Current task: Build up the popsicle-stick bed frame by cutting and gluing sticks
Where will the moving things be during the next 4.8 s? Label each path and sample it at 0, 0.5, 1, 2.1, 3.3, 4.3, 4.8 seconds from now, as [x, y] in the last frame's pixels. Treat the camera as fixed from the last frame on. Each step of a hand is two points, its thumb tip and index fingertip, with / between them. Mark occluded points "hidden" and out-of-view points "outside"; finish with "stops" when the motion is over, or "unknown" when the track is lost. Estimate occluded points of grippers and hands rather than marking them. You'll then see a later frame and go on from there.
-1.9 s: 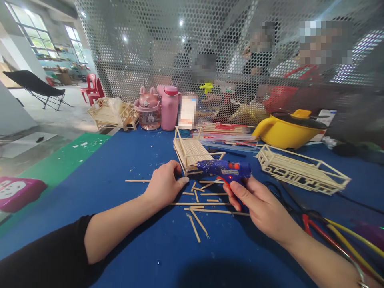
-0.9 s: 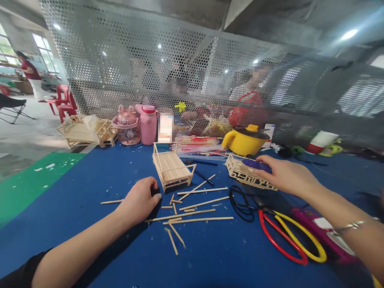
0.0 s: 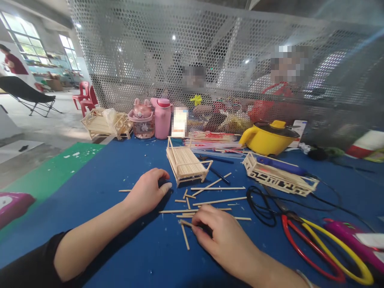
short wooden stick piece: [181, 201] [181, 203] [184, 183] [181, 171] [183, 170] [183, 172] [182, 173]
wooden stick with splintered tip: [188, 224] [203, 229] stops
left hand: [169, 183]/[170, 181] [178, 201]/[179, 205] [183, 183]/[184, 191] [178, 180]/[178, 171] [186, 183]/[185, 172] [186, 182]/[182, 178] [186, 182]/[183, 176]
right hand: [197, 223]/[195, 229] [198, 196]/[195, 202] [181, 186]/[183, 189] [185, 169]/[181, 173] [188, 169]/[185, 171] [187, 171]/[183, 173] [186, 172]/[182, 175]

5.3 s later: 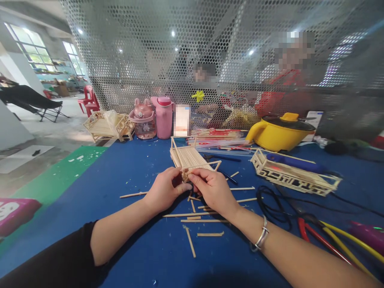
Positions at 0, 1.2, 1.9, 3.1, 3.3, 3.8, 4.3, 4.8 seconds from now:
left hand: [189, 184]/[186, 182] [176, 172]/[172, 175] [179, 182]/[181, 170] [186, 181]/[187, 172] [184, 177]/[188, 174] [183, 178]/[188, 176] [188, 181]/[190, 178] [184, 183]/[183, 163]
right hand: [189, 174]/[185, 180] [192, 172]/[188, 177] [199, 179]/[189, 170] [196, 176]/[191, 171] [192, 175]/[188, 173] [190, 176]/[186, 180] [191, 176]/[185, 175] [203, 176]/[198, 172]

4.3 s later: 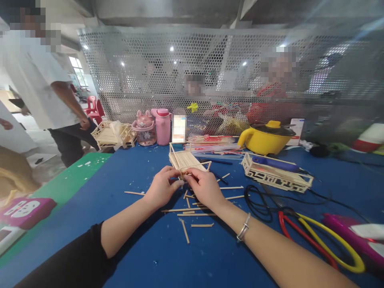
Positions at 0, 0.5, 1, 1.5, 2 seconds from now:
left hand: [183, 180]/[185, 178] [180, 182]/[179, 165] [171, 176]/[172, 173] [171, 181]/[169, 186] [184, 210]/[191, 212]
right hand: [186, 176]/[181, 175] [195, 176]/[191, 172] [220, 154]/[224, 163] [229, 182]/[228, 188] [262, 176]/[256, 180]

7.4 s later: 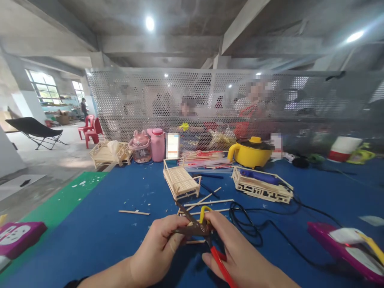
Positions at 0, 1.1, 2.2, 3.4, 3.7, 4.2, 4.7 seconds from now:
scissors with red and yellow handles: [207, 232] [209, 240] [208, 235] [209, 221] [202, 226] [202, 232] [201, 235]
short wooden stick piece: [188, 226] [190, 235] [190, 231] [179, 212] [185, 226] hidden hidden
left hand: [188, 229]/[199, 235] [189, 234]/[195, 246] [189, 230]/[192, 242] [187, 213]/[181, 211] [192, 220]/[188, 219] [198, 233]/[195, 232] [186, 226]/[182, 229]
right hand: [212, 254]/[205, 233] [219, 266]/[206, 236] [209, 242]/[211, 243] [208, 230]/[205, 217] [206, 238]/[202, 224] [202, 244]/[200, 234] [205, 251]/[197, 232]

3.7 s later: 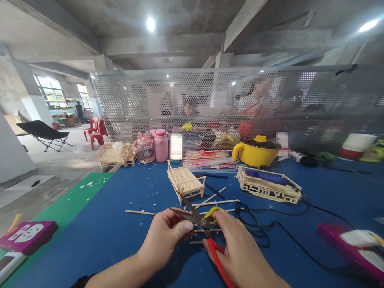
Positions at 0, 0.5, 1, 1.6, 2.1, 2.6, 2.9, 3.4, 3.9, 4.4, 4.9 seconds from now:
scissors with red and yellow handles: [208, 226] [207, 232] [207, 236] [209, 240] [209, 240] [209, 239] [210, 238] [215, 236] [214, 228] [222, 232] [210, 229]
short wooden stick piece: [191, 226] hidden hidden hidden hidden hidden hidden [189, 221] [197, 235] [197, 228] [188, 217]
left hand: [197, 221]/[193, 220] [204, 234]/[200, 233] [191, 227]/[187, 230] [195, 234]/[192, 238] [194, 232]/[191, 237] [191, 233]/[189, 238] [188, 230]/[189, 234] [192, 222]/[190, 225] [206, 238]/[196, 236] [199, 231]/[202, 228] [186, 220]/[192, 219]
right hand: [211, 239]/[207, 225] [208, 245]/[206, 235] [211, 251]/[203, 233] [215, 262]/[201, 236] [215, 260]/[210, 246] [213, 256]/[209, 238] [214, 249]/[210, 242] [210, 239]/[213, 244] [201, 240]/[206, 238] [207, 237]/[210, 231] [207, 248]/[211, 232]

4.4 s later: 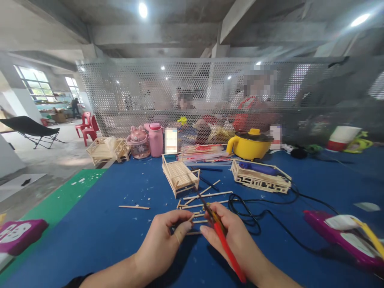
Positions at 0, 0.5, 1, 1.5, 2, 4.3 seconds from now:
blue hot glue gun: [259, 169] [259, 169] [259, 169] [259, 169] [259, 169] [250, 164]
scissors with red and yellow handles: [214, 222] [203, 219] [203, 221] [203, 222] [203, 226] [262, 247]
short wooden stick piece: [190, 219] [182, 208] [184, 212] [184, 213] [183, 216] hidden
left hand: [193, 221]/[196, 219] [180, 211]/[186, 210] [184, 214]/[194, 218] [183, 217]/[191, 216] [179, 218]/[189, 219] [184, 222]/[182, 234]
right hand: [200, 227]/[203, 221] [200, 238]/[204, 222] [200, 240]/[202, 223] [201, 244]/[203, 220] [200, 244]/[206, 229] [255, 164]/[252, 167]

